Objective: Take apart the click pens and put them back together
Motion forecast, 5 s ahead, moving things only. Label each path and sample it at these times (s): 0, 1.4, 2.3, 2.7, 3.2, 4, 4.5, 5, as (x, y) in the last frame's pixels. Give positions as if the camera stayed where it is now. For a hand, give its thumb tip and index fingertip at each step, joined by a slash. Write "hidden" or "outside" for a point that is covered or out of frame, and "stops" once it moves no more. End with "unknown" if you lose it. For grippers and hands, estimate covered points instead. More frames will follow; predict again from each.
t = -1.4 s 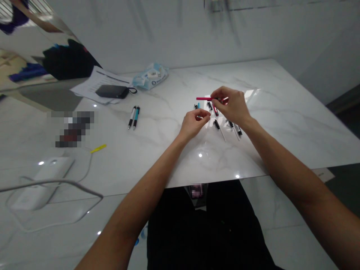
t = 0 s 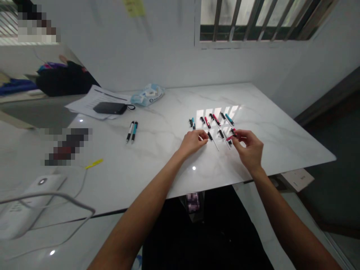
red click pen barrel: (232, 137) (239, 135) stops
blue click pen barrel: (134, 130) hidden hidden (168, 125) (183, 130) (181, 138) (173, 133) (173, 135)
black pen grip: (133, 138) hidden hidden (172, 116) (191, 128) (188, 128) (175, 123) (175, 122)
left hand: (206, 140)/(208, 140) (142, 132)/(141, 129) unknown
right hand: (232, 137)/(234, 132) (202, 140)/(199, 142) (191, 130)/(187, 132) (186, 126)/(194, 131) (188, 119)/(202, 130) (189, 123)/(189, 123) (205, 127)/(205, 126) (197, 134)/(195, 133)

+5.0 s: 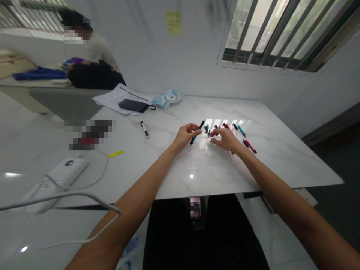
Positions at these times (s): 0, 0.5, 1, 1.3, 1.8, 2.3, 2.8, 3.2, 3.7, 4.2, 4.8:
blue click pen barrel: (195, 137) (197, 142) (201, 140) (202, 139) (202, 139) (203, 140) (203, 138) (204, 140) (202, 138) stops
black pen grip: (202, 124) (205, 125) (209, 126) (207, 125) (208, 126) (208, 125) (208, 124) (213, 119) (218, 126) (215, 141) (213, 142)
thin pen ink refill: hidden hidden hidden hidden hidden hidden hidden (209, 128) (205, 124) stops
left hand: (204, 132)/(199, 129) (209, 138)/(205, 137) (207, 134)/(205, 134) (207, 133)/(205, 133) (207, 133)/(205, 133) (207, 133)/(206, 133) (207, 132)/(205, 132) (208, 135)/(207, 135) (205, 132)/(203, 132) stops
right hand: (212, 140)/(210, 138) (201, 129)/(207, 138) (203, 130)/(202, 128) (205, 131)/(203, 122) (204, 131)/(202, 122) (205, 130)/(203, 118) (206, 129)/(205, 119) (211, 123)/(212, 109) (218, 130)/(215, 123) (214, 147)/(212, 142) (214, 148)/(209, 141)

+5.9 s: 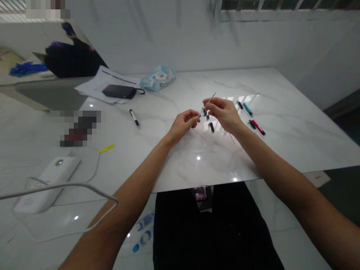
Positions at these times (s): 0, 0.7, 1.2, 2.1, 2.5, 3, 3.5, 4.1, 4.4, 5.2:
blue click pen barrel: (198, 117) (182, 112) (195, 123) (205, 125) (205, 126) (201, 106) (202, 107) (217, 96) (215, 92) (221, 116)
thin pen ink refill: (209, 102) (201, 124) (216, 127) (218, 131) (217, 137) stops
left hand: (201, 118)/(199, 117) (195, 110)/(192, 112) (202, 127)/(202, 127) (205, 130)/(210, 130) (206, 130)/(210, 130) (200, 106)/(205, 110) (196, 101)/(194, 103) (206, 112)/(204, 110) (208, 116)/(204, 116) (208, 127)/(209, 128)
right hand: (204, 103)/(202, 104) (198, 122)/(197, 122) (216, 124)/(215, 122) (221, 126)/(215, 127) (217, 127)/(211, 128) (204, 114)/(207, 117) (204, 113)/(205, 110) (216, 91)/(216, 91) (217, 97)/(217, 94) (231, 119)/(227, 114)

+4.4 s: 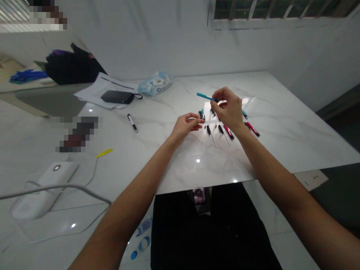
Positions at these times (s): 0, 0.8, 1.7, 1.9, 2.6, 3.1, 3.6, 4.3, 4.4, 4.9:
blue click pen barrel: (207, 97) (215, 119) (218, 127) (214, 130) stops
white click pen barrel: (132, 121) (132, 121) (132, 121) (132, 121) (130, 117) (142, 114) (186, 113) (198, 109) (198, 110) (173, 112)
black pen grip: (134, 127) (134, 127) (134, 127) (134, 127) hidden hidden hidden (187, 100) (188, 100) (171, 100)
left hand: (203, 120)/(200, 120) (204, 130)/(205, 131) (205, 135)/(206, 135) (207, 135)/(206, 136) (159, 119)/(154, 113) (143, 122)/(146, 116) (182, 118)/(182, 106) (187, 107)/(188, 102) (190, 107)/(191, 105) (174, 99)/(180, 106)
right hand: (212, 102)/(211, 98) (225, 123)/(221, 118) (222, 133)/(218, 131) (219, 136)/(214, 135) (216, 135)/(212, 137) (196, 115)/(189, 118) (194, 118)/(188, 114) (192, 113)/(195, 121) (192, 114)/(194, 122) (183, 117)/(193, 120)

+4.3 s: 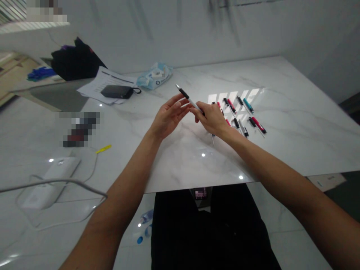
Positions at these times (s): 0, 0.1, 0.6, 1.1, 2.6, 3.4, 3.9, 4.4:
white click pen barrel: (193, 104) (194, 105) (167, 107) (168, 112) (169, 118) (166, 113) (166, 109) (167, 109)
black pen grip: (183, 93) (185, 94) (166, 93) (170, 104) (172, 104) (164, 99) (162, 92) (167, 94)
left hand: (182, 101)/(185, 96) (186, 102)/(188, 99) (169, 93)/(176, 101) (180, 103)/(171, 112) (186, 109)/(174, 113) (172, 98)/(168, 108) (167, 93)/(170, 97) (183, 104)/(174, 108)
right hand: (190, 108)/(193, 116) (189, 110)/(192, 118) (179, 112)/(191, 115) (156, 94)/(174, 103) (168, 99)/(170, 97) (176, 101)/(174, 98) (182, 111)/(176, 111) (156, 103)/(175, 108)

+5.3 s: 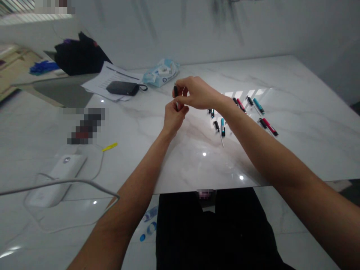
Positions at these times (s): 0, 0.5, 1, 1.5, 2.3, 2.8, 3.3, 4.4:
white click pen barrel: (178, 106) (178, 107) (179, 107) (178, 106) (180, 107) (178, 105) (165, 104) (168, 104)
black pen grip: (176, 92) (177, 93) (178, 95) (177, 94) (180, 92) (188, 54) (192, 111) (188, 111)
thin pen ink refill: hidden hidden hidden hidden hidden (177, 93) (161, 93) (164, 93)
left hand: (188, 108)/(180, 111) (189, 110)/(179, 113) (189, 111)/(180, 112) (189, 110)/(179, 112) (190, 112)/(180, 112) (185, 111)/(176, 113) (175, 106)/(167, 110) (178, 107)/(169, 110)
right hand: (178, 100)/(175, 101) (178, 102)/(171, 94) (180, 103)/(169, 93) (179, 102)/(170, 91) (180, 103)/(171, 90) (180, 70)/(180, 52) (191, 114)/(191, 106) (187, 116)/(184, 105)

